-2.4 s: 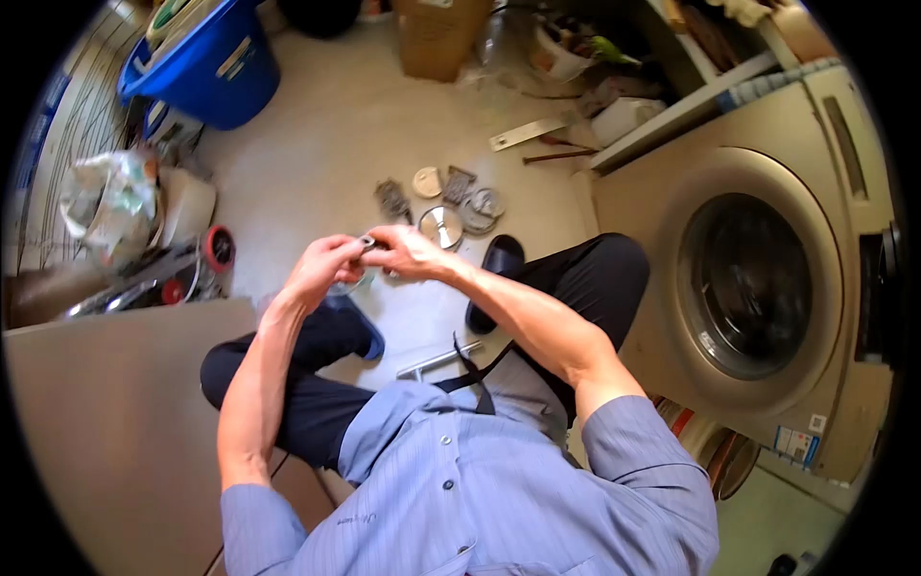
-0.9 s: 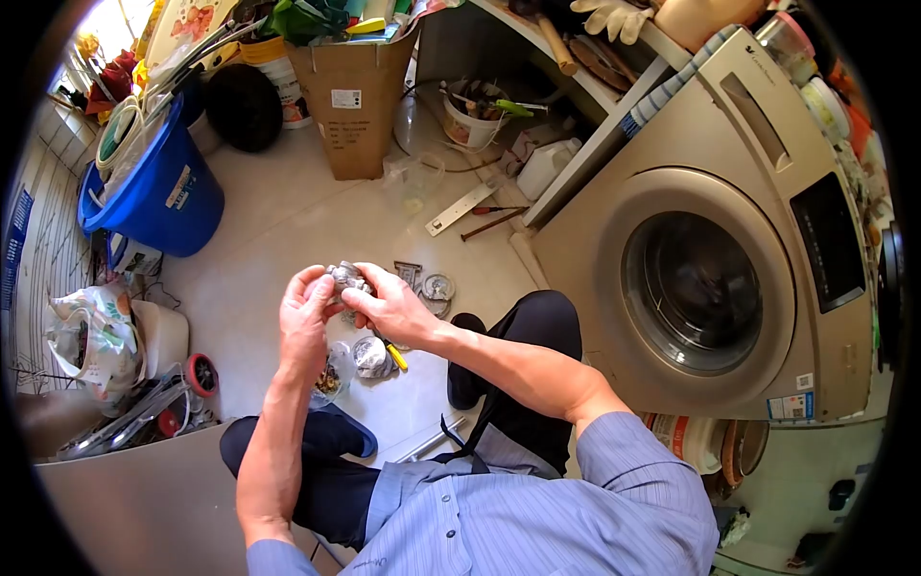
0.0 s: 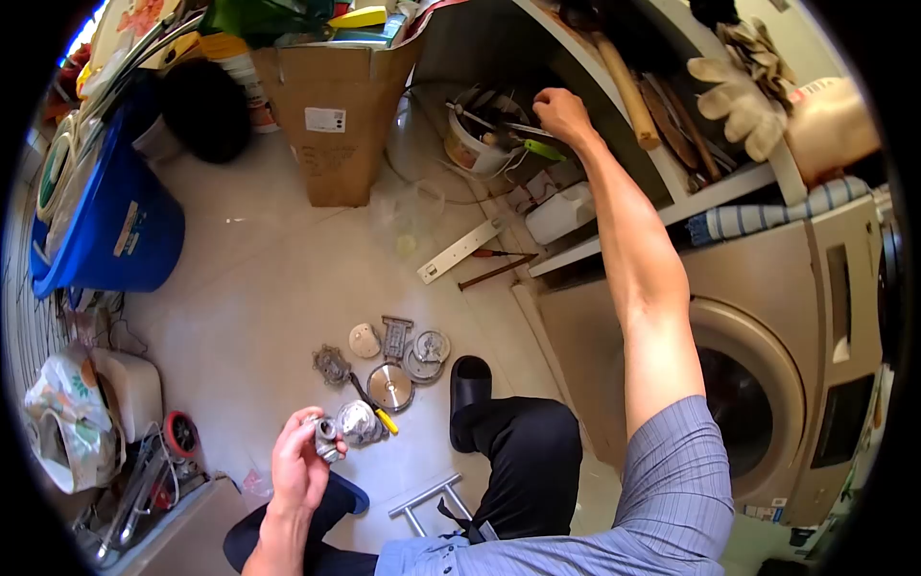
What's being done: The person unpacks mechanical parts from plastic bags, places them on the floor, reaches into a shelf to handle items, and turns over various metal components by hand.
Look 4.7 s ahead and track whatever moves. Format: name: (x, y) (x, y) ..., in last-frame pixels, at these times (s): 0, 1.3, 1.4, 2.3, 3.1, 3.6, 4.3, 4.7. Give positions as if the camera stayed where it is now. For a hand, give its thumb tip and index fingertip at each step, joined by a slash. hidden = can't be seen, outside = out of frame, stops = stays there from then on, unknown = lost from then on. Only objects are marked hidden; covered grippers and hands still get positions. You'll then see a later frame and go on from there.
metal tee pipe fitting: (325, 438) (349, 345) (351, 342) (352, 345) (354, 359) (354, 363) (360, 365) (389, 331)
left hand: (310, 424)/(321, 412) (340, 339)/(347, 327) (342, 336)/(349, 325) (347, 339)/(351, 329) (354, 349)/(357, 340) (352, 355)/(356, 346) (361, 355)/(363, 346) (388, 325)/(391, 316)
right hand: (538, 105)/(533, 102) (530, 130)/(521, 123) (528, 130)/(520, 123) (520, 125)/(512, 117) (521, 115)/(517, 110) (515, 125)/(512, 121) (525, 117)/(532, 112) (518, 112)/(527, 111)

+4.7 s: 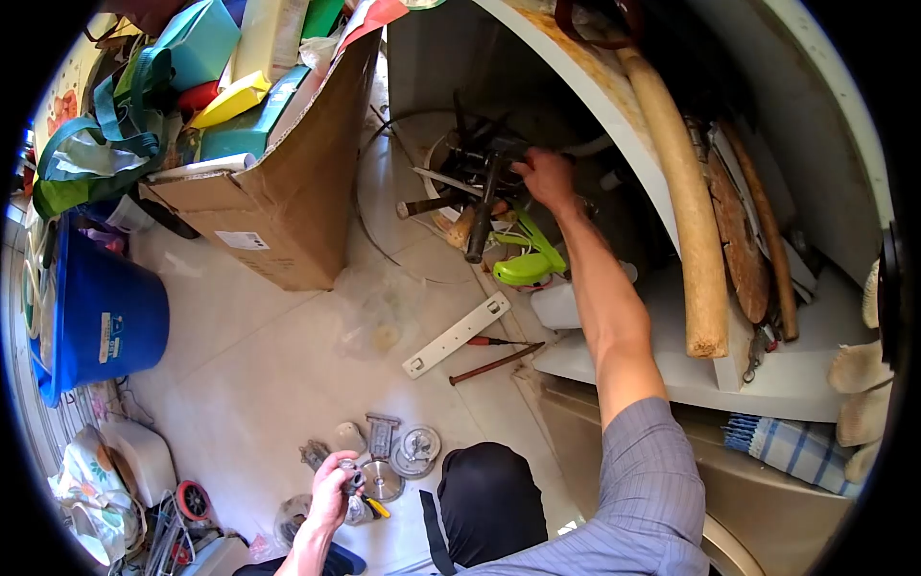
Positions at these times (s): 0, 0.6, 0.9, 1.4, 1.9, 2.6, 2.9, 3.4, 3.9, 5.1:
metal tee pipe fitting: (351, 477) (361, 473) (359, 470) (351, 476) (371, 478) (547, 267) (537, 276) (519, 290) (503, 303) outside
gray ring spool with red tab: hidden hidden hidden hidden hidden (512, 179) (511, 183) (519, 198) (528, 262) outside
black-handled hammer: (486, 204) (486, 195) (483, 197) (475, 188) (469, 191) (468, 185) (462, 184) (460, 193) (460, 193) hidden
lime green glue gun: (528, 262) (528, 262) (528, 262) (488, 250) (481, 248) (468, 248) (451, 249) (441, 246) stops
left hand: (349, 472)/(354, 457) (359, 467)/(364, 451) (358, 467)/(360, 450) (350, 472)/(352, 456) (369, 474)/(377, 456) (545, 283)/(537, 247) (553, 225)/(547, 240) (549, 224)/(536, 228) (520, 302)/(515, 298) outside
right hand: (513, 166)/(527, 162) (508, 155)/(526, 151) (503, 158)/(523, 151) (504, 160)/(521, 159) (500, 166)/(520, 166) (508, 162)/(529, 175) (511, 162)/(527, 180) (523, 179)/(534, 188) (555, 259)/(545, 275) outside

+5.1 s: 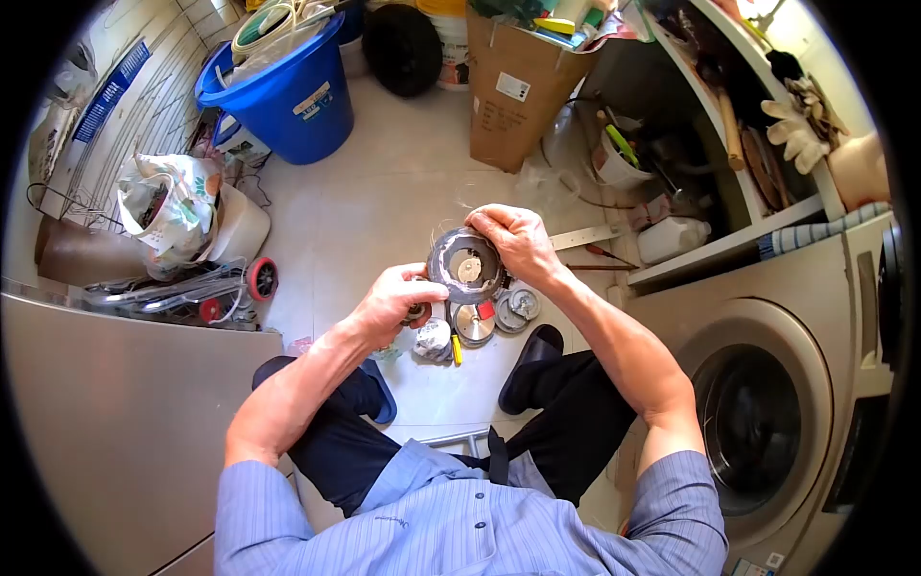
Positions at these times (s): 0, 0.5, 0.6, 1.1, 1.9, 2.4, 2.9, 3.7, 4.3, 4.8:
metal tee pipe fitting: (414, 310) (396, 326) (396, 327) (380, 319) (389, 320) (382, 315) (381, 311) hidden hidden (420, 273)
gray ring spool with red tab: (466, 265) (446, 278) (445, 279) (422, 261) (436, 268) (424, 260) (419, 259) (380, 264) (389, 279) (383, 286)
left hand: (448, 290)/(449, 286) (427, 303)/(432, 297) (426, 305)/(431, 298) (405, 292)/(410, 280) (416, 296)/(423, 285) (407, 289)/(412, 279) (402, 286)/(409, 276) (379, 270)/(378, 274) (392, 285)/(391, 290) (444, 255)/(459, 232)
right hand: (475, 218)/(470, 222) (520, 198)/(501, 201) (533, 190)/(510, 191) (553, 205)/(541, 206) (501, 254)/(489, 198) (543, 200)/(528, 198) (557, 199)/(542, 195) (547, 209)/(537, 209) (517, 221)/(509, 223) (468, 261)/(467, 256)

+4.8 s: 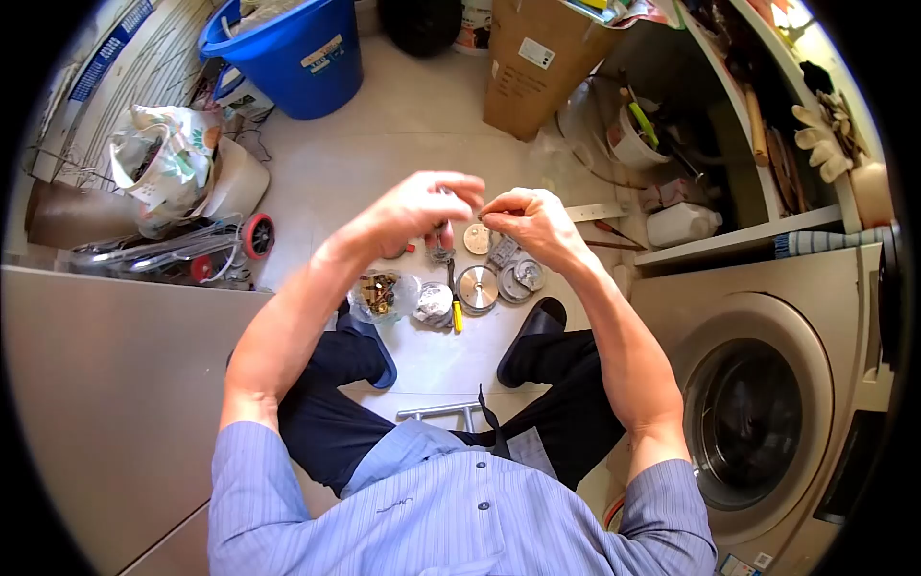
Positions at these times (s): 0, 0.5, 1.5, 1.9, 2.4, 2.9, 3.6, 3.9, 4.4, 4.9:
metal tee pipe fitting: (436, 230) (424, 272) (443, 282) (431, 272) (441, 256) (445, 260) (465, 230) (476, 230) (443, 230) (367, 232)
left hand: (465, 212)/(480, 190) (453, 251)/(457, 252) (458, 286)/(461, 283) (453, 270)/(451, 269) (467, 257)/(462, 237) (457, 215)/(461, 218) (474, 193)/(484, 189) (475, 211)/(481, 187) (428, 209)/(457, 198) (367, 216)/(368, 204)
right hand: (488, 222)/(486, 217) (486, 206)/(450, 205) (472, 232)/(466, 228) (453, 250)/(444, 255) (466, 225)/(457, 226) (478, 248)/(475, 224) unknown

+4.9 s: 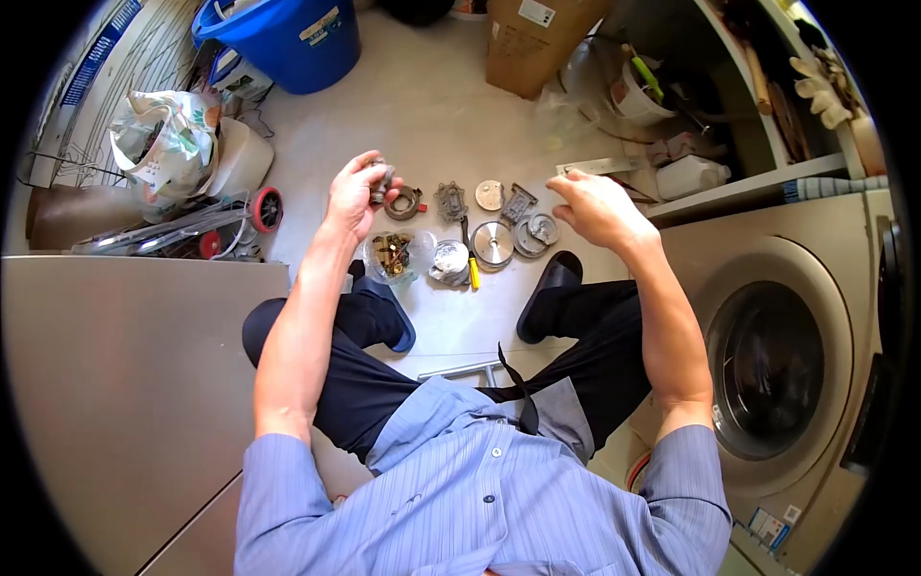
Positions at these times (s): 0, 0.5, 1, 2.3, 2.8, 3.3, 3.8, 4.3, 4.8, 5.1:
metal tee pipe fitting: (381, 183) (427, 204) hidden (405, 210) (408, 214) (409, 213) (413, 209) (411, 211) (442, 180) (524, 189)
left hand: (381, 166)/(381, 156) (435, 210)/(428, 201) (396, 213)/(389, 205) (410, 216)/(402, 210) (413, 218)/(407, 212) (414, 217)/(407, 214) (419, 220)/(406, 222) (414, 221)/(409, 221) (433, 172)/(451, 172) (508, 176)/(534, 179)
right hand: (560, 213)/(556, 187) (576, 216)/(570, 193) (588, 221)/(581, 194) (583, 217)/(576, 190) (585, 216)/(578, 191) (583, 217)/(576, 192) (581, 215)/(574, 188) (583, 217)/(578, 193) (575, 208)/(574, 195) (556, 195)/(547, 173)

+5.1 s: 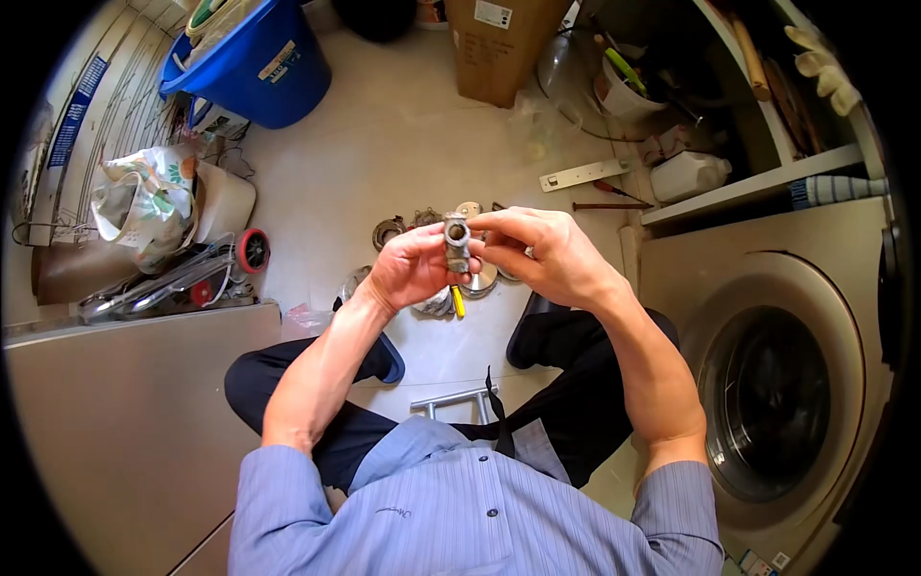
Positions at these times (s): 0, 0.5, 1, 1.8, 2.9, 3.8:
metal tee pipe fitting: (456, 243) (443, 302) (412, 298) (401, 320) (408, 304) (410, 304)
left hand: (442, 227)/(476, 224) (424, 285)/(475, 289) (395, 286)/(439, 287) (391, 321)/(417, 306) (414, 317)/(408, 294) (410, 315)/(418, 288)
right hand: (486, 252)/(475, 226) (458, 294)/(455, 268) (431, 293)/(421, 268) (421, 334)/(411, 320) (420, 309)/(416, 309) (432, 316)/(419, 292)

